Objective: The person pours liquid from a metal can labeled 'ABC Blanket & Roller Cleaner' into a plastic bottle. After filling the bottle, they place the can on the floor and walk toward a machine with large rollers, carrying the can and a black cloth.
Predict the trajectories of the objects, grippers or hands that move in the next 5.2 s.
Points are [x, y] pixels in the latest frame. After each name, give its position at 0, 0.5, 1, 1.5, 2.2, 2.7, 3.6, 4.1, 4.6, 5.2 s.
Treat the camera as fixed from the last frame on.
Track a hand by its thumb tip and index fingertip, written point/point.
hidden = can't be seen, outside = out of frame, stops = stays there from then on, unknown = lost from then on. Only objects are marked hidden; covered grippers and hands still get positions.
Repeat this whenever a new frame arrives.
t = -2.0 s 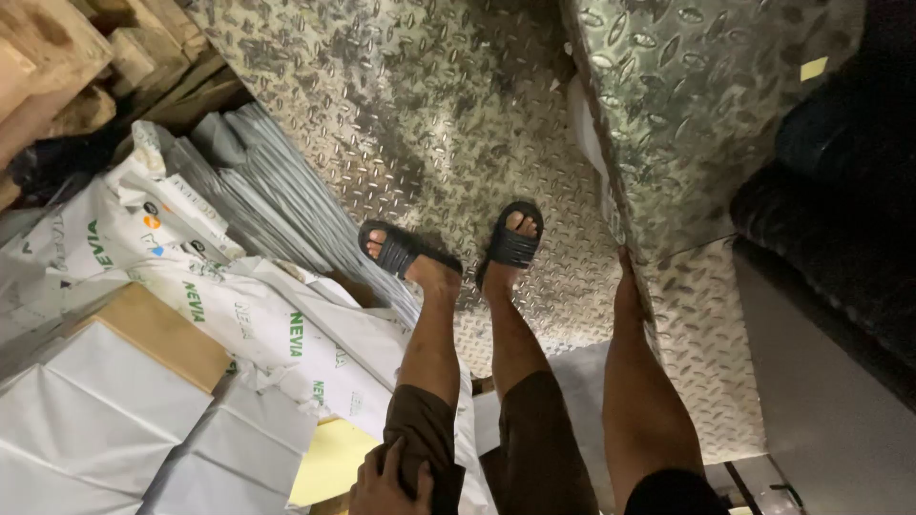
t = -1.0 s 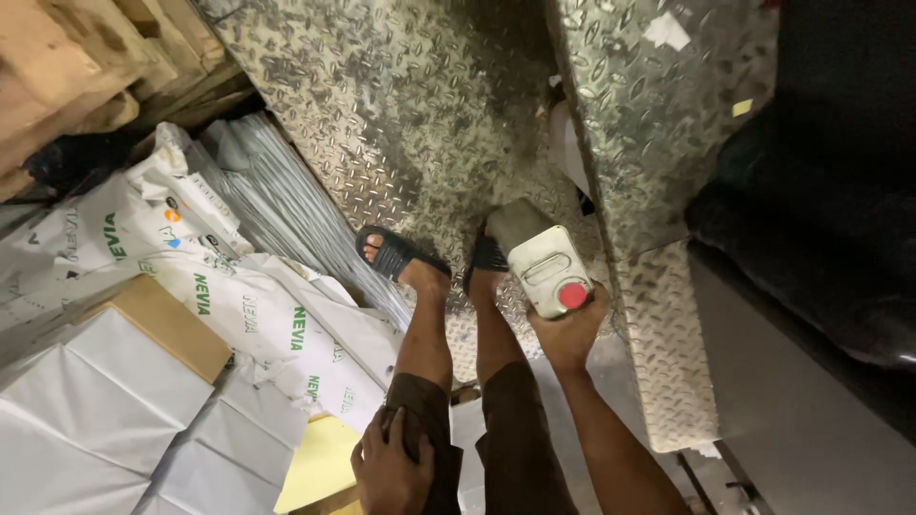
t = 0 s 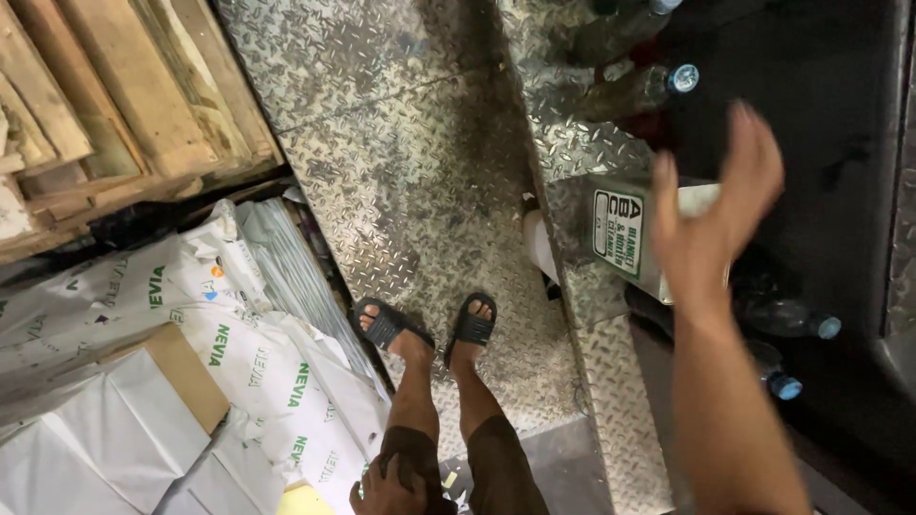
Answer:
metal ABC cleaner can with red cap: [644, 233] [644, 233] [644, 233] [644, 233] [644, 233] [660, 243] outside hidden hidden hidden
dirty clear plastic bottle: [618, 33] [616, 39] [556, 296] [635, 309] [609, 282] [567, 304] outside outside outside outside
small blue bottle cap: [667, 4] [671, 98] [676, 201] [681, 313] outside stops
left hand: [415, 479]/[393, 452] [416, 479]/[393, 457] [561, 305]/[545, 261] [630, 331]/[636, 262] [626, 322]/[637, 265] [591, 332]/[589, 276] outside outside outside outside
right hand: [659, 162]/[747, 117] outside/[727, 2] [576, 295]/[596, 268] [679, 342]/[680, 288] [879, 263]/outside [622, 274]/[705, 275] outside unknown

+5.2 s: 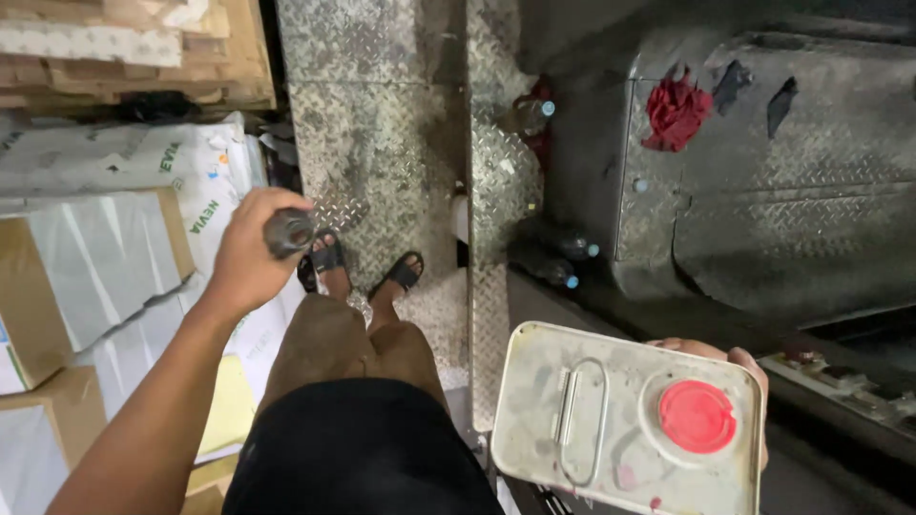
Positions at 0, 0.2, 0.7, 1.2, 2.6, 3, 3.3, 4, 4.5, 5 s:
metal ABC cleaner can with red cap: [627, 422] [606, 426] [570, 417] [554, 442] [585, 463] [590, 468] [592, 468] [599, 474] [609, 473] [613, 473]
dirty clear plastic bottle: [289, 232] [278, 234] [417, 267] [420, 281] [442, 292] [449, 297] [451, 296] [457, 299] stops
left hand: [307, 249]/[308, 211] [306, 249]/[295, 205] [414, 302]/[458, 266] [426, 315]/[471, 296] [447, 327]/[499, 306] [450, 334]/[501, 313] [453, 336]/[504, 315] [457, 333]/[505, 319] [460, 336]/[508, 319] [467, 330]/[512, 318]
right hand: [632, 458]/[715, 343] [631, 473]/[705, 342] [595, 486]/[676, 337] [579, 486]/[654, 347] [605, 480]/[675, 340] [608, 480]/[676, 344] [611, 475]/[672, 341] [609, 475]/[669, 345] [605, 474]/[669, 342] [604, 467]/[666, 339]

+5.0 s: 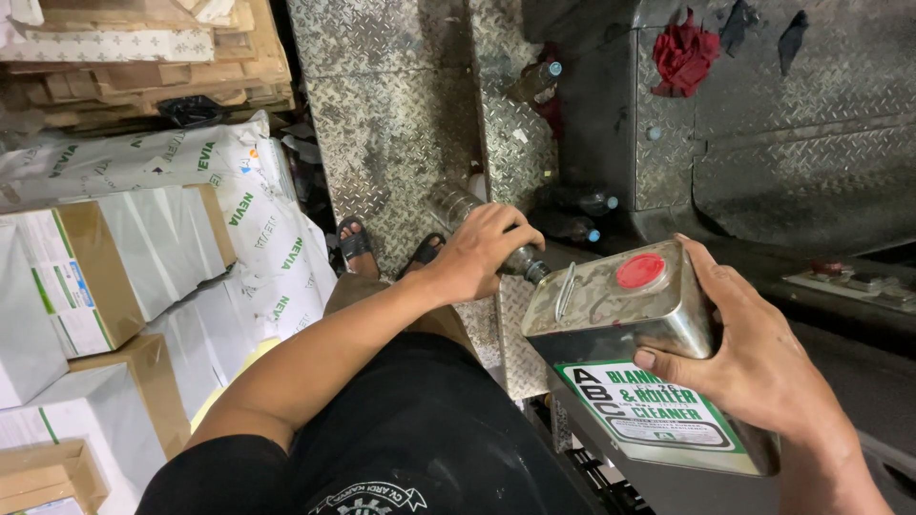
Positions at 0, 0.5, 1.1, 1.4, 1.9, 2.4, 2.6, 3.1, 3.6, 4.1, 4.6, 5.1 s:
metal ABC cleaner can with red cap: [641, 353] [643, 352] [642, 349] [642, 350] [645, 353] [652, 352] [660, 357] [664, 362] [669, 368] [666, 369] [666, 369] [659, 370]
dirty clear plastic bottle: [487, 232] [487, 231] [488, 230] [488, 230] [492, 234] [499, 234] [502, 233] [504, 235] [507, 237] stops
left hand: [494, 265]/[535, 246] [499, 262]/[535, 246] [497, 261]/[534, 245] [494, 257]/[532, 245] [495, 269]/[538, 246] [495, 270]/[542, 248] [496, 272]/[543, 245] [499, 272]/[548, 250] [500, 274]/[550, 250] [500, 274]/[550, 254] stops
right hand: [633, 353]/[683, 234] [632, 351]/[686, 234] [632, 351]/[685, 234] [630, 351]/[683, 235] [634, 355]/[687, 240] [628, 352]/[690, 237] [634, 355]/[698, 235] [636, 359]/[703, 242] [638, 365]/[706, 246] [641, 370]/[709, 253] [637, 368]/[705, 254] [639, 374]/[705, 261]

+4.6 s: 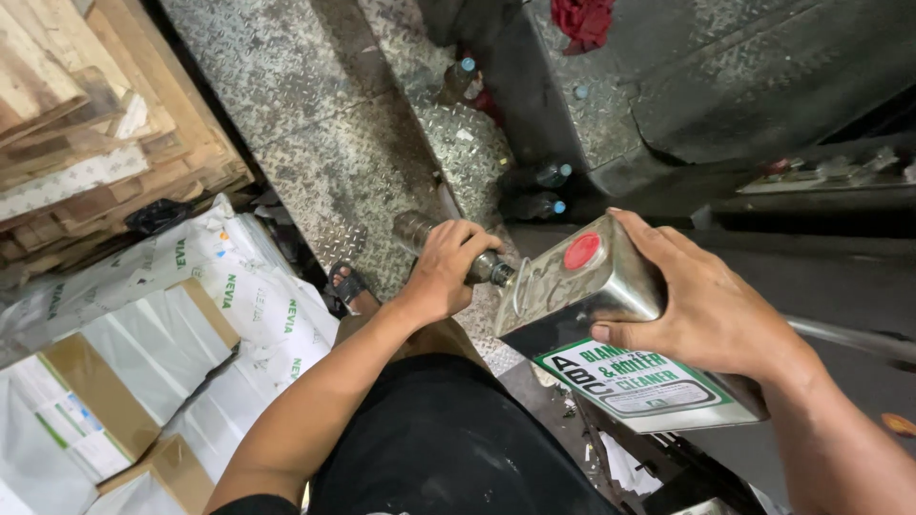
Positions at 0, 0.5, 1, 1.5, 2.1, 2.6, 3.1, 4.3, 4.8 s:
right hand: [587, 334]/[624, 203] [597, 338]/[631, 208] [597, 340]/[624, 210] [595, 340]/[628, 212] [598, 342]/[632, 217] stops

